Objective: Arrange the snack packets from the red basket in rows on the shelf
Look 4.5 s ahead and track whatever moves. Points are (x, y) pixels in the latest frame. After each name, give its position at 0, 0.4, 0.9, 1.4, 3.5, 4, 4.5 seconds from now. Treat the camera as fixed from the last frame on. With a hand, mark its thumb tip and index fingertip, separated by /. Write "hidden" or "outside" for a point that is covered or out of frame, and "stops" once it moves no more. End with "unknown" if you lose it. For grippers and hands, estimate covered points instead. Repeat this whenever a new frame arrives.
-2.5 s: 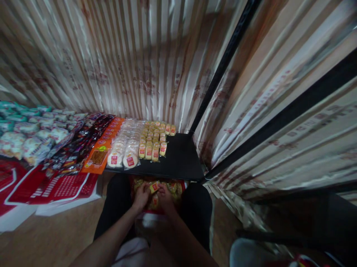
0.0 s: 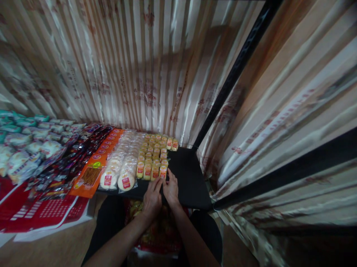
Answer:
left hand: (157, 194)/(163, 180) (158, 193)/(164, 179) (159, 190)/(165, 181) (158, 205)/(166, 197) unknown
right hand: (164, 177)/(167, 169) (169, 172)/(170, 166) (166, 170)/(165, 164) (174, 185)/(173, 179) unknown

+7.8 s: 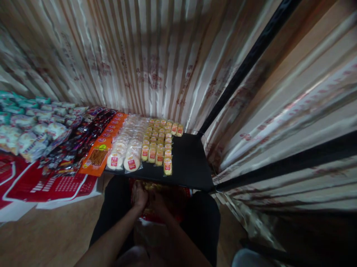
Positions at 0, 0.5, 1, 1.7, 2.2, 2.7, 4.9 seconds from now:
yellow snack packet with red label: hidden hidden hidden (152, 195) (154, 177) (157, 162) (158, 164)
left hand: (142, 190)/(141, 183) (142, 187)/(145, 186) (146, 190)/(147, 184) (146, 202)/(151, 189) (155, 184)/(151, 179) (159, 168)/(154, 165) unknown

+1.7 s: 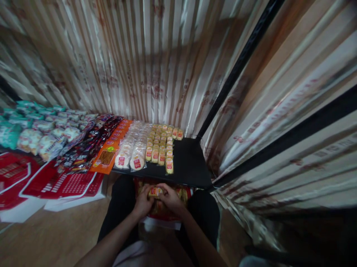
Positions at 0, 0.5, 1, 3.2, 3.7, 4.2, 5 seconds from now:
yellow snack packet with red label: (155, 192) (157, 175) (160, 162) stops
left hand: (151, 198)/(154, 187) (159, 180)/(155, 176) (162, 167)/(157, 164) unknown
right hand: (159, 195)/(157, 187) (165, 179)/(166, 169) (172, 169)/(173, 161) unknown

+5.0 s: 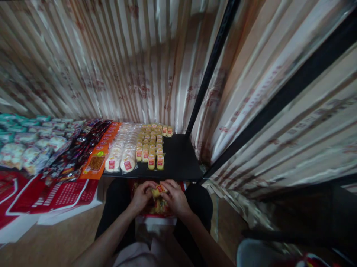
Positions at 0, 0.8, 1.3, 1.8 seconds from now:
yellow snack packet with red label: (158, 191) (178, 162) (180, 139) (178, 131)
left hand: (153, 194)/(155, 191) (170, 169)/(174, 167) (179, 142)/(181, 142) (177, 133)/(179, 133)
right hand: (163, 193)/(159, 184) (179, 163)/(177, 163) (181, 142)/(181, 138) (180, 132)/(180, 130)

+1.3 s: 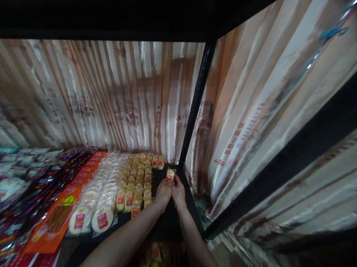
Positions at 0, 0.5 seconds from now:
yellow snack packet with red label: (170, 175) (168, 162)
left hand: (169, 181)/(172, 180) (167, 165)/(169, 165)
right hand: (171, 179)/(171, 173) (171, 164)/(170, 160)

